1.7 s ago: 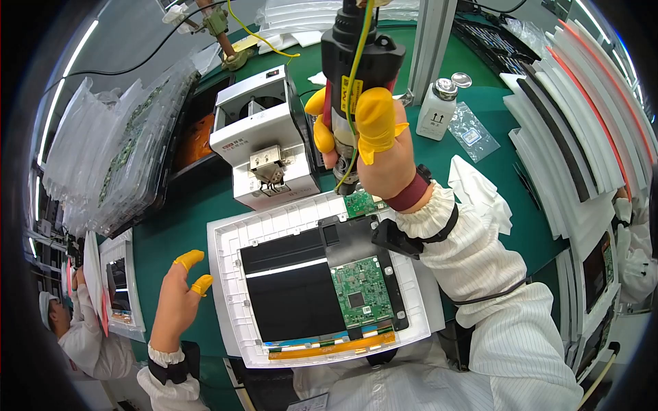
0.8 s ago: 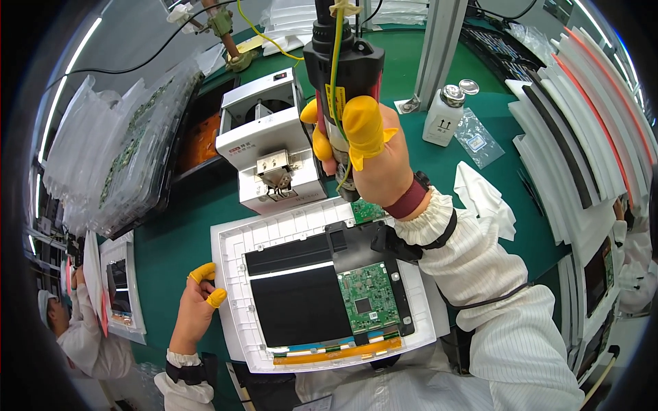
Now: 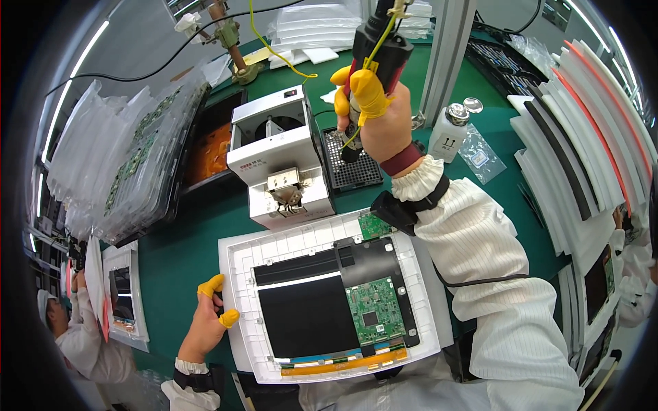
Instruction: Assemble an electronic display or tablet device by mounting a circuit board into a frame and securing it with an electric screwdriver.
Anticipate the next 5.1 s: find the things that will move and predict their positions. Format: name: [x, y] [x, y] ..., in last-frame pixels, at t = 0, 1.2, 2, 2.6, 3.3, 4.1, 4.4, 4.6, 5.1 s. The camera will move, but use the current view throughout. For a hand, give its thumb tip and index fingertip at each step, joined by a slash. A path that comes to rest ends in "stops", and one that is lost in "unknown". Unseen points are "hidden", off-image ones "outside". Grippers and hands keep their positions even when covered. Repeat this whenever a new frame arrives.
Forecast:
black and red electric screwdriver: [372, 77] [365, 67] [412, 147] [394, 152] [368, 147] [371, 148] [374, 154] [369, 145] [445, 121]
right hand: [357, 75]/[336, 80] [347, 67]/[329, 75] [412, 163]/[367, 150] [381, 174]/[349, 162] [355, 180]/[327, 170] [385, 170]/[333, 159] [367, 178]/[336, 174] [379, 174]/[332, 162] [467, 135]/[387, 122]

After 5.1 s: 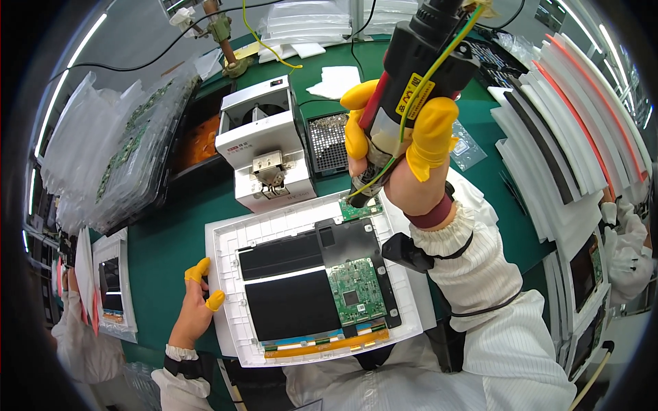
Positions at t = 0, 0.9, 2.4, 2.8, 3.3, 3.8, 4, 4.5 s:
black and red electric screwdriver: [409, 95] [327, 66] [345, 102] [328, 109] [323, 113] [325, 113] [325, 114] [321, 119]
right hand: [428, 105]/[358, 100] [304, 68]/[298, 77] [350, 110]/[302, 115] [313, 127]/[288, 129] [308, 130]/[287, 135] [307, 131]/[288, 135] [314, 133]/[288, 136] [325, 140]/[285, 138]

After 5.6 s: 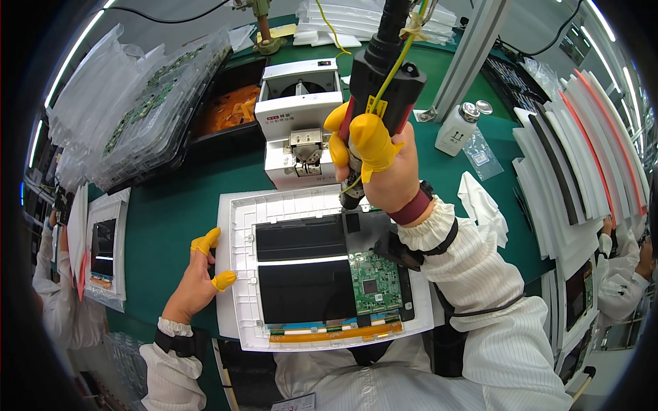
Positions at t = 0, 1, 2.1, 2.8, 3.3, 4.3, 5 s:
black and red electric screwdriver: [376, 108] [372, 114] [370, 117] [479, 104] [451, 98] [397, 119] [502, 142]
left hand: [238, 278]/[217, 237] [237, 280]/[217, 236] [236, 281]/[216, 236] [229, 273]/[214, 235] [235, 276]/[219, 239] [240, 293]/[220, 241] [235, 277]/[218, 235]
right hand: [353, 130]/[333, 118] [386, 134]/[326, 125] [374, 126]/[328, 131] [497, 119]/[427, 95] [523, 122]/[396, 84] [480, 127]/[356, 82] [568, 178]/[455, 109]

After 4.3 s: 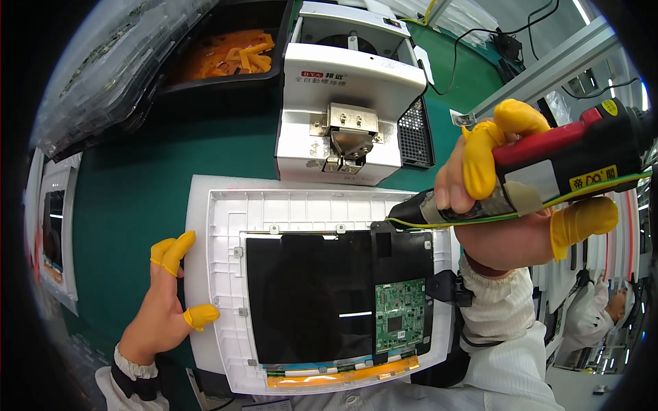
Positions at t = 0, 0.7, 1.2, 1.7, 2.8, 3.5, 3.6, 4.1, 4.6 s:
black and red electric screwdriver: [545, 170] [595, 222] [604, 247] [599, 81] outside [588, 195] [593, 238] [599, 274] [595, 249]
left hand: [221, 319]/[189, 241] [212, 296]/[186, 233] [207, 280]/[182, 229] [216, 285]/[183, 230] [211, 285]/[180, 231] [202, 286]/[175, 228] [206, 283]/[181, 226] [207, 272]/[185, 218] [209, 279]/[184, 223]
right hand: [615, 228]/[504, 85] [620, 269]/[570, 168] [592, 268]/[576, 227] unknown

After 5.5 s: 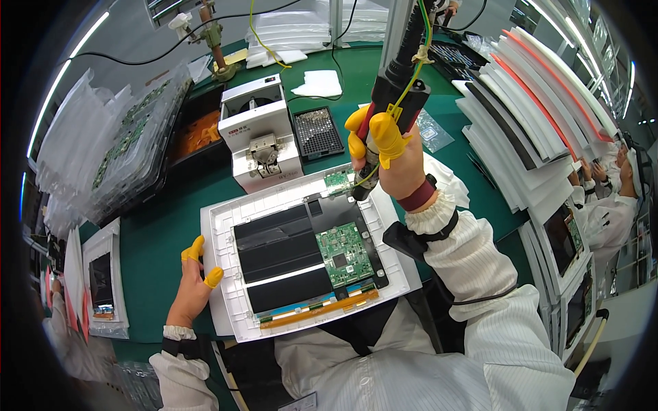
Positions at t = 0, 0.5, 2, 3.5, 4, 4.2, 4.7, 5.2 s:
right hand: [375, 121]/[356, 118] [372, 120]/[354, 120] [364, 120]/[351, 129] [444, 119]/[361, 114] [440, 124]/[355, 117] [438, 126]/[356, 117] [426, 120]/[356, 115] [395, 122]/[354, 126]

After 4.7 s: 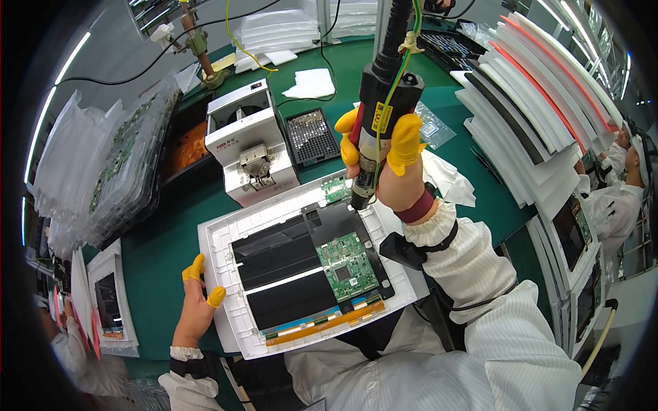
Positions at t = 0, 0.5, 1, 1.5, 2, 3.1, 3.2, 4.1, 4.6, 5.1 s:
black and red electric screwdriver: [382, 116] [385, 120] [359, 56] [236, 84] [215, 82] [459, 171] [453, 170] [445, 207] [449, 223] [457, 218]
right hand: [426, 123]/[348, 120] [391, 128]/[346, 132] [374, 52]/[312, 63] [233, 79]/[216, 96] [202, 91]/[201, 111] [476, 189]/[406, 172] [468, 194]/[405, 173] [473, 247]/[378, 215] [458, 253]/[389, 228] [468, 241]/[387, 220]

